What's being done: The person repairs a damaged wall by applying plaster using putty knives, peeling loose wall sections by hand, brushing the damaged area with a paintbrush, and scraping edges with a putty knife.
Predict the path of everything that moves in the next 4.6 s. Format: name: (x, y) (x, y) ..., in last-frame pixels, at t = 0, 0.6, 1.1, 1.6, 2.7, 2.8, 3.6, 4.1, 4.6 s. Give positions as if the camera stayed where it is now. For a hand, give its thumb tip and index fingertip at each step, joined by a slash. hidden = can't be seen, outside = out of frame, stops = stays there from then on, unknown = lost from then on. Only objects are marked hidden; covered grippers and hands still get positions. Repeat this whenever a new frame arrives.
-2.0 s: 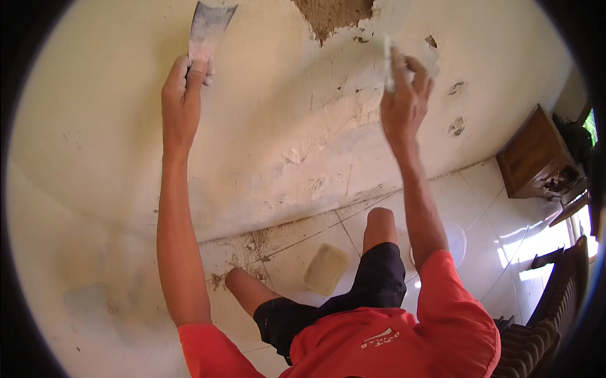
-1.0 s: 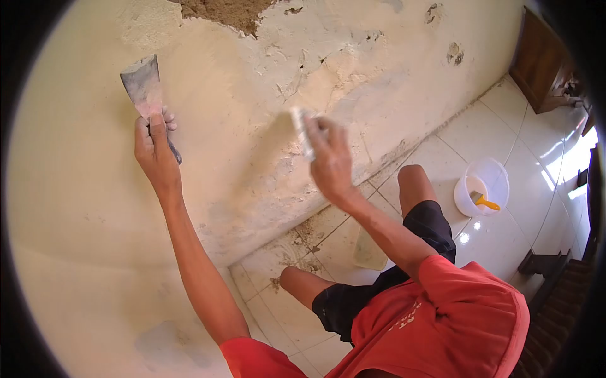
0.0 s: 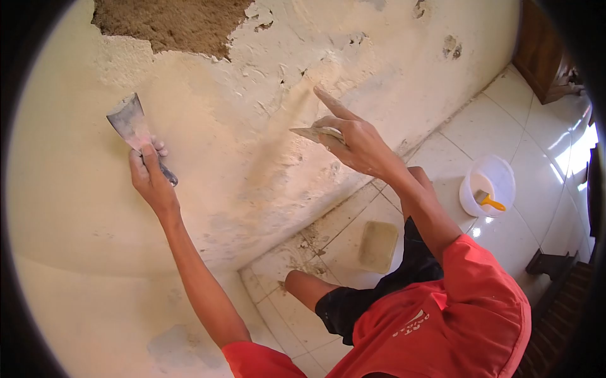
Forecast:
metal putty knife with dark handle: (139, 137) (140, 141) (308, 235) (284, 257) (318, 274) stops
flat rectangular scraper blade: (317, 135) (329, 166) (321, 205) (298, 236) (332, 258) stops
left hand: (144, 146)/(154, 139) (147, 149)/(159, 146) (329, 226)/(318, 225) (306, 252)/(299, 258) (331, 270)/(321, 268) stops
right hand: (324, 136)/(320, 128) (343, 160)/(335, 154) (339, 206)/(342, 205) (386, 221)/(390, 215) (330, 63)/(329, 56) (329, 62)/(329, 54) (326, 59)/(325, 51) (327, 57)/(326, 52) (336, 68)/(336, 62)

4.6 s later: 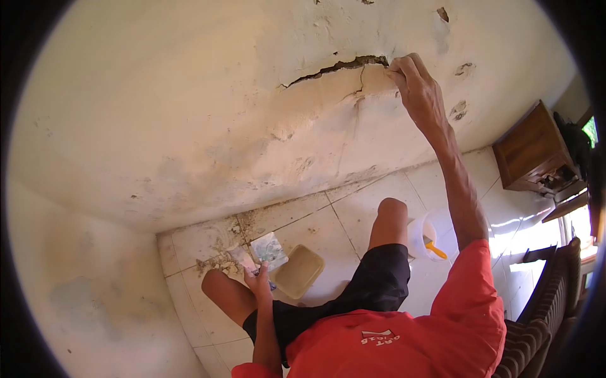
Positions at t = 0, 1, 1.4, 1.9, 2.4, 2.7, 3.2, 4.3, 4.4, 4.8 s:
metal putty knife with dark handle: (250, 266) (215, 255) (218, 258) (216, 256) (224, 255) (228, 252) (269, 194) (260, 250) (259, 252) (267, 272)
flat rectangular scraper blade: (269, 251) (231, 237) (234, 240) (233, 239) (239, 239) (242, 238) (282, 206) (306, 260) (306, 269) (303, 273)
large cream plaster slab: (331, 85) (331, 85) (331, 89) (344, 151) (351, 219) (340, 224) stops
medium cream and brown plaster shard: (379, 77) (343, 191) stops
left hand: (266, 264)/(257, 261) (228, 252)/(219, 251) (232, 254)/(220, 250) (231, 254)/(224, 253) (234, 254)/(229, 256) (236, 253)/(231, 255) (260, 213)/(251, 208) (272, 248)/(264, 246) (268, 251)/(263, 247) (269, 273)/(269, 264)
right hand: (392, 73)/(396, 69) (380, 168)/(380, 157) (358, 84)/(362, 69) (374, 146)/(380, 142) (359, 206)/(361, 203) (368, 195)/(373, 197) (378, 196)/(376, 188) (322, 259)/(326, 260) (319, 266)/(324, 270) (312, 274)/(322, 279)

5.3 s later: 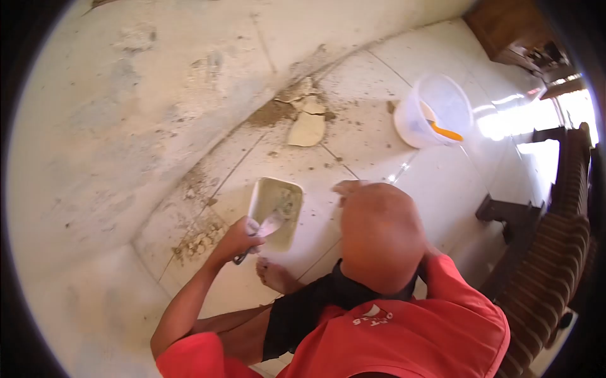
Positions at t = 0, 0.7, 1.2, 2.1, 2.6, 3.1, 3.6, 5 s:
rectangular plastic plaster tub: (276, 214) (276, 214) (274, 213) (289, 233) (295, 235) (296, 234) (303, 235) (308, 239)
medium cream and brown plaster shard: (295, 91) (295, 91) (295, 91) (295, 91) (305, 90) (330, 78) (270, 112) (264, 149)
left hand: (261, 241)/(255, 230) (243, 231)/(233, 229) (254, 238)/(239, 236) (261, 240)/(257, 235) (265, 240)/(262, 233) (265, 239)/(263, 233) (272, 238)/(273, 231) (277, 236)/(279, 230)
right hand: (342, 189)/(345, 195) (325, 138)/(313, 128) (321, 161)/(316, 152) (305, 96)/(298, 88) (302, 102)/(299, 89) (334, 77)/(334, 71) (275, 124)/(270, 110) (274, 142)/(266, 134)

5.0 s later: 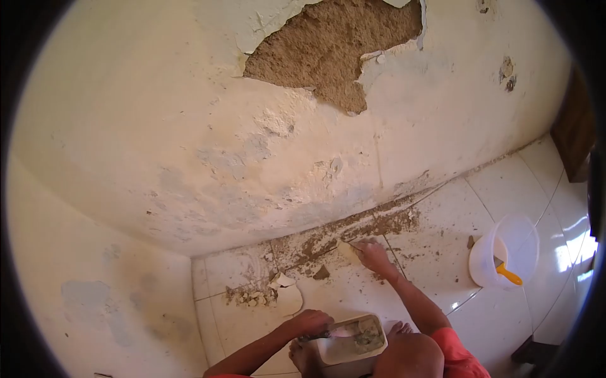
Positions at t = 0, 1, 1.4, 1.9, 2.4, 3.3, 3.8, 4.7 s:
rectangular plastic plaster tub: (351, 340) (327, 335) stops
yellow-handled paintbrush: (506, 272) (506, 272) (506, 272) (506, 272) (506, 272) (506, 272) (506, 272) (498, 262)
left hand: (326, 327)/(330, 323) (300, 324)/(303, 322) (295, 314)/(301, 297) (287, 366)/(305, 343) (274, 363)/(291, 344) (263, 361)/(276, 346) (270, 355)/(279, 333) (288, 323)/(290, 304)
right hand: (361, 249)/(356, 239) (364, 240)/(367, 239) (350, 183)/(345, 171) (273, 114)/(239, 70) (228, 71)/(242, 76) (273, 131)/(267, 80) (337, 220)/(340, 207) (504, 260)/(508, 256)

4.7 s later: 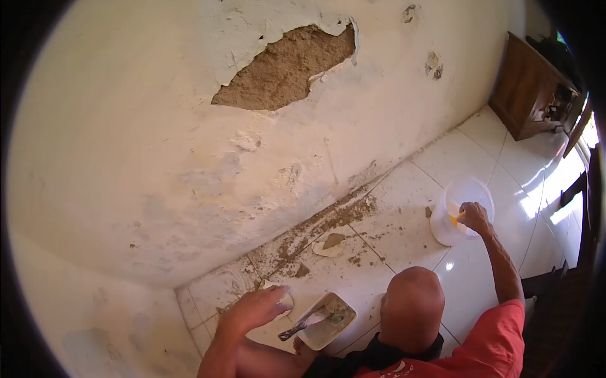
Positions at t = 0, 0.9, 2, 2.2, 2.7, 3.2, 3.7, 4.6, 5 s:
yellow-handled paintbrush: (456, 219) (487, 188) (362, 120) (387, 113) (399, 123) (438, 153) (401, 216) (324, 163) (324, 151)
left hand: (291, 308)/(287, 293) (287, 306)/(283, 292) (287, 313)/(283, 295) (289, 311)/(285, 293) (288, 311)/(284, 293) (282, 311)/(279, 294) (268, 324)/(264, 308) (269, 322)/(265, 310) (270, 317)/(267, 306)
right hand: (462, 217)/(464, 213) (502, 195)/(496, 192) (388, 137)/(372, 119) (441, 131)/(411, 111) (461, 148)/(425, 127) (426, 194)/(422, 168) (364, 181)/(359, 170) (340, 178)/(347, 183) (355, 175)/(351, 139)

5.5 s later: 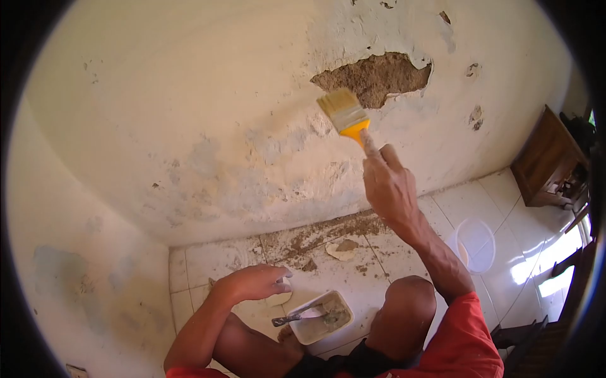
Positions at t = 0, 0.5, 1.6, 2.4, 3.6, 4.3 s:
yellow-handled paintbrush: (357, 131) (347, 88) (369, 164) (470, 258) (487, 248) (499, 172)
right hand: (366, 162)/(364, 131) (359, 121)/(361, 90) (388, 192)/(385, 163) (477, 254)/(477, 254) (492, 260)/(486, 262) (479, 173)/(489, 160)

